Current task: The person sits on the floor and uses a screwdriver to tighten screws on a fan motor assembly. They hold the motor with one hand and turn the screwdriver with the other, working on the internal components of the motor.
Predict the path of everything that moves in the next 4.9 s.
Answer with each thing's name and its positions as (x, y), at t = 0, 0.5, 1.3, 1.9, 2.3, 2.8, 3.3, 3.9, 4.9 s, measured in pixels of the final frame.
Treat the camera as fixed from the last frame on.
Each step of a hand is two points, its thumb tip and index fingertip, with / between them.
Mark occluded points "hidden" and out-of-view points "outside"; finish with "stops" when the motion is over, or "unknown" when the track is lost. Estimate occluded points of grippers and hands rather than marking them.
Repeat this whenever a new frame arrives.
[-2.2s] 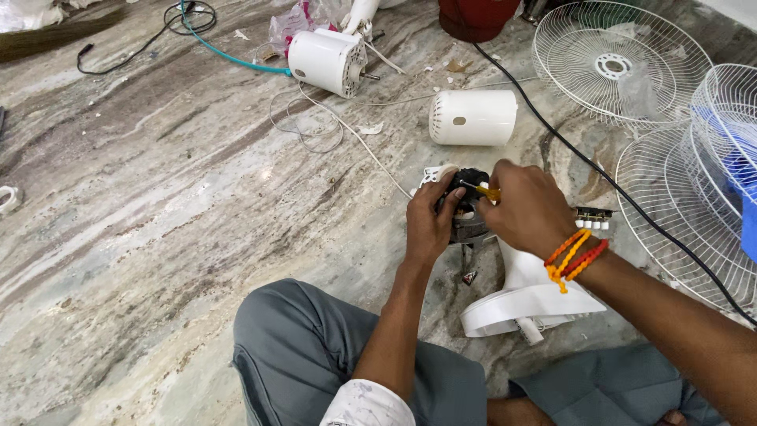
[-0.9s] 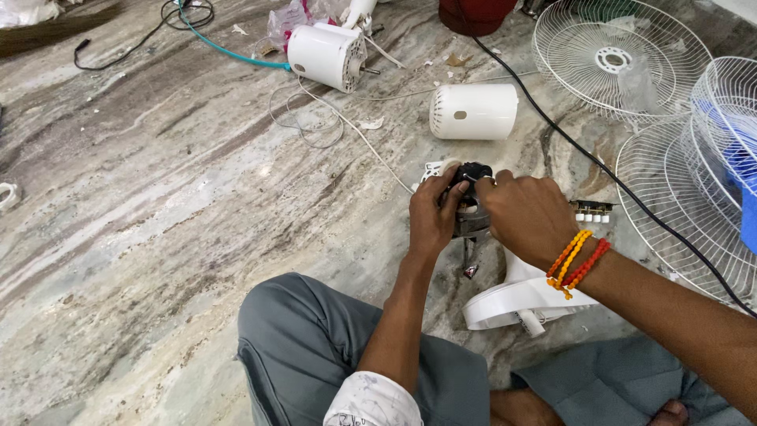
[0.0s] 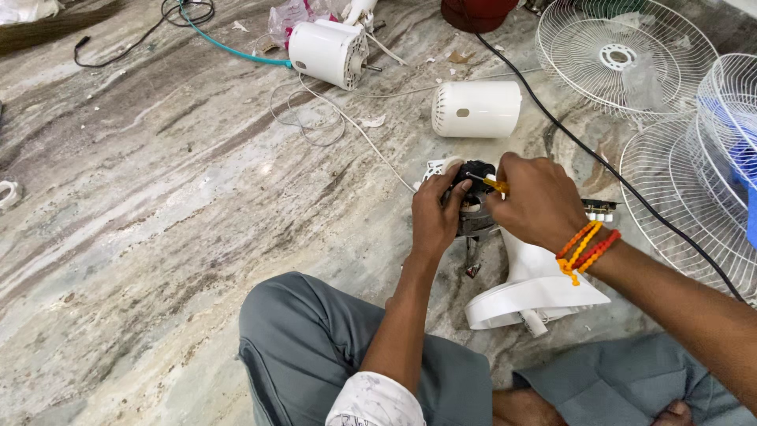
right hand: (493, 196)/(510, 185) (498, 193)/(503, 195) (507, 196)/(513, 193) (488, 178)/(501, 195) (495, 196)/(504, 189) (491, 184)/(499, 191) (490, 181)/(506, 175) (498, 195)/(502, 189) (505, 198)/(504, 192)

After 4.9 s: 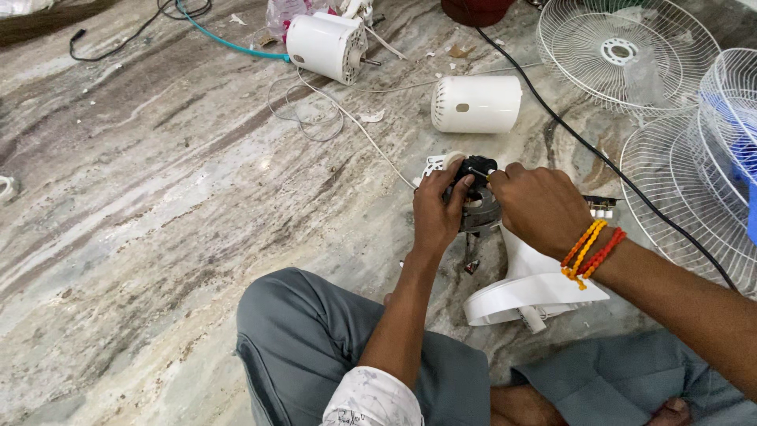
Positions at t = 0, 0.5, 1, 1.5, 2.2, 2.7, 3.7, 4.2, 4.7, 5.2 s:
right hand: (508, 195)/(508, 190) (493, 175)/(503, 191) (510, 200)/(514, 194) (496, 188)/(506, 195) (505, 200)/(512, 194) (496, 192)/(503, 193) (505, 197)/(507, 193) (494, 179)/(500, 185) (509, 203)/(511, 191) (497, 183)/(499, 182)

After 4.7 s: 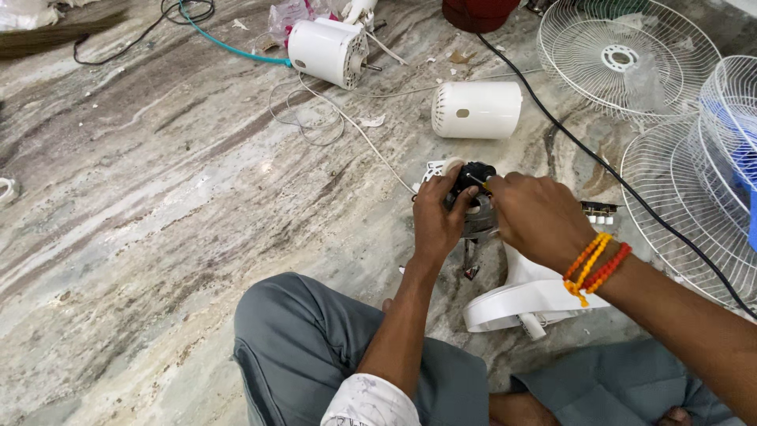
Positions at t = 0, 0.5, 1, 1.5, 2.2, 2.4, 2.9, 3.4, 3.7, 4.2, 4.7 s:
yellow-handled screwdriver: (486, 186) (489, 182) (495, 185) (488, 182) (498, 184) (494, 184) (493, 181) (500, 193) (489, 186) stops
right hand: (506, 208)/(508, 196) (493, 188)/(496, 187) (487, 189)/(511, 182) (496, 192)/(502, 194) (497, 192)/(515, 186) (504, 200)/(508, 192) (495, 185)/(508, 183) (495, 200)/(515, 192) (506, 202)/(507, 194) (494, 182)/(502, 190) (511, 208)/(508, 194)

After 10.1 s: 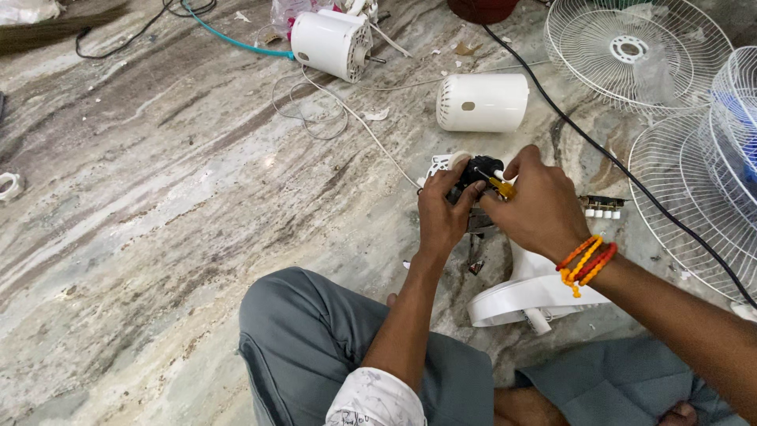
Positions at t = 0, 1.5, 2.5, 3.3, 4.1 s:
yellow-handled screwdriver: (500, 186) (567, 194) (586, 264) stops
right hand: (489, 194)/(516, 176) (571, 206)/(563, 207) (583, 243)/(583, 237) (566, 218)/(558, 207) (557, 209)/(559, 206)

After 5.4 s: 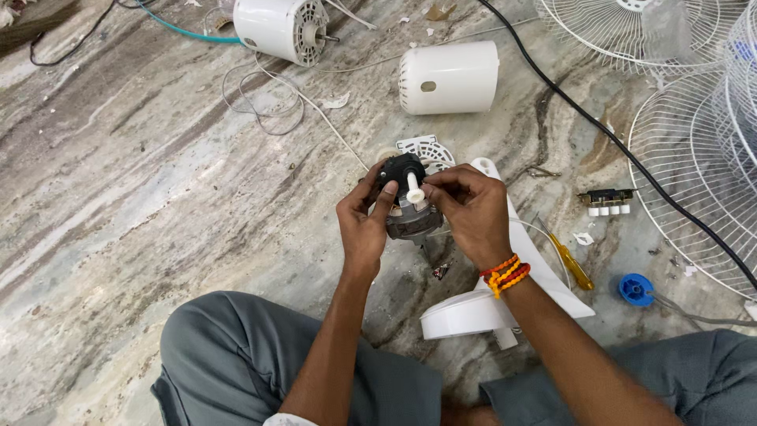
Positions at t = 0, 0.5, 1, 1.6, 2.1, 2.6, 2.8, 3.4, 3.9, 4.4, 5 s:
yellow-handled screwdriver: (571, 264) (571, 264) (571, 264) (571, 264) (571, 258) (570, 253) (591, 201) (455, 225) stops
right hand: (425, 190)/(425, 183) (426, 184)/(431, 176) (433, 185)/(435, 177) (432, 190)/(432, 179) (494, 182)/(500, 179) (581, 262)/(587, 256) (591, 216)/(595, 214) (463, 234)/(466, 220) (459, 232)/(463, 215) (450, 230)/(459, 223) (448, 220)/(479, 215)

